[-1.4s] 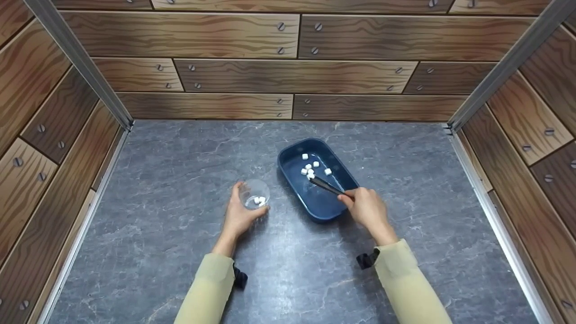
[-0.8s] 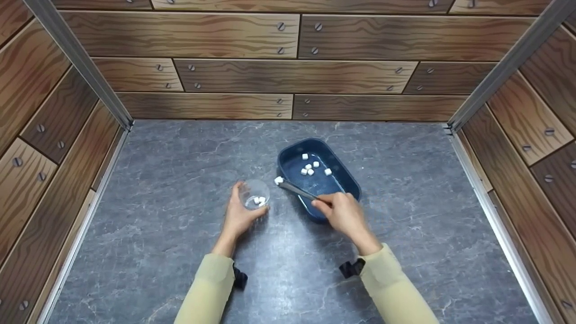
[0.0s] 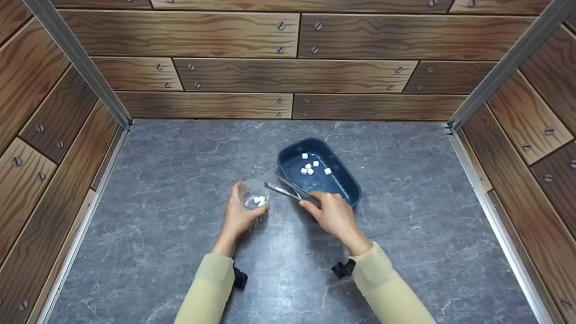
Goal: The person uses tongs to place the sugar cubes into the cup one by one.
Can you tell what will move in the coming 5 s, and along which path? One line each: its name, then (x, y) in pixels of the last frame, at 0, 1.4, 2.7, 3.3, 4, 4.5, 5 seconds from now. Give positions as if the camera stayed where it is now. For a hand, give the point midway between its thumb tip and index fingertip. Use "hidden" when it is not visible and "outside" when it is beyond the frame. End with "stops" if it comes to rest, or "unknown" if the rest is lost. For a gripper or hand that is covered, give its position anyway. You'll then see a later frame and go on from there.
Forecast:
metal tongs: (288, 190) (321, 187) (328, 178) stops
right hand: (311, 202) (338, 197) (345, 191) stops

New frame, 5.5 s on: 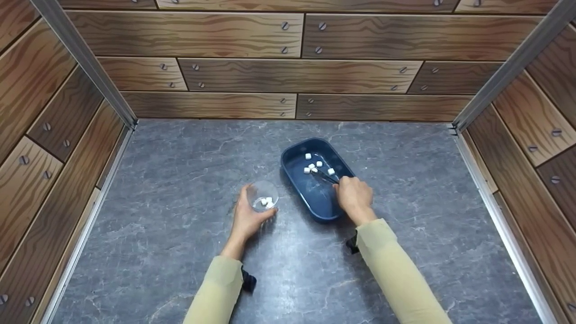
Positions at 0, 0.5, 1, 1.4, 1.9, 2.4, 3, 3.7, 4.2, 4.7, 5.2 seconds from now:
metal tongs: (328, 177) (329, 177) (330, 179) (322, 184) (300, 192) (287, 193) (309, 188) (326, 188) (325, 185) (321, 182) (320, 181)
white sugar cube: (315, 170) (316, 168) (317, 168) (307, 172) (281, 181) hidden hidden hidden hidden hidden hidden
right hand: (346, 190) (346, 190) (348, 193) (340, 199) (323, 210) (310, 206) (327, 201) (342, 200) (343, 197) (340, 195) (340, 193)

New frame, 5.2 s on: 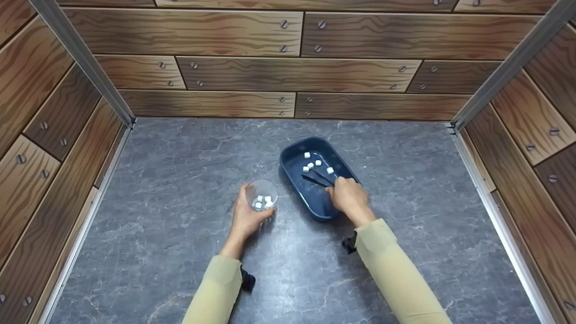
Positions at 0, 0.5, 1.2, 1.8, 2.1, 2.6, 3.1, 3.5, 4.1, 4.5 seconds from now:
metal tongs: (320, 180) (317, 179) (317, 177) (318, 176) (318, 175) (320, 179) (321, 183) (322, 184) (318, 182) (308, 184)
white sugar cube: (305, 168) (305, 168) (305, 168) (305, 168) (306, 169) (307, 172) (308, 174) (309, 175) (303, 170) (291, 173)
right hand: (339, 192) (337, 190) (336, 189) (336, 189) (337, 188) (339, 189) (340, 193) (338, 196) (335, 194) (327, 197)

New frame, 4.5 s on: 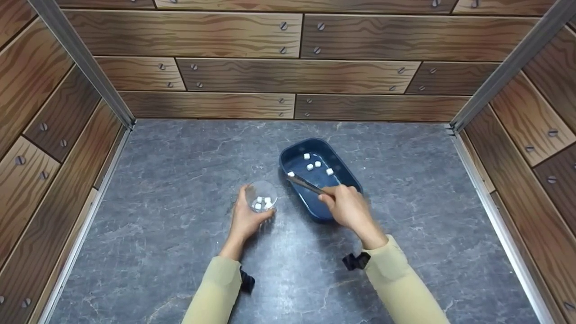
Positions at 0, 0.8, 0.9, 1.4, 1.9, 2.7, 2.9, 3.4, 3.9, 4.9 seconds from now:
metal tongs: (308, 185) (296, 188) (300, 186) (318, 183) (325, 179) (332, 176) (334, 176) (336, 177) stops
right hand: (326, 198) (316, 199) (320, 198) (334, 193) (343, 190) (350, 188) stops

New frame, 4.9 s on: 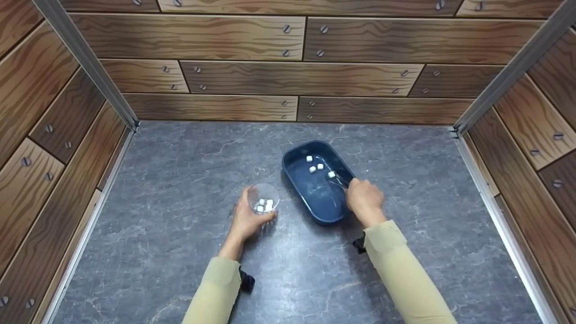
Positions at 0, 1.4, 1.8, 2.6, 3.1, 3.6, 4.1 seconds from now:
metal tongs: (340, 182) (340, 181) (340, 181) (317, 187) (289, 197) (294, 193) (319, 184)
white sugar cube: (331, 175) (330, 173) (329, 172) (298, 175) (271, 188) hidden hidden
right hand: (357, 192) (359, 195) (357, 196) (335, 201) (314, 215) (316, 208) (334, 194)

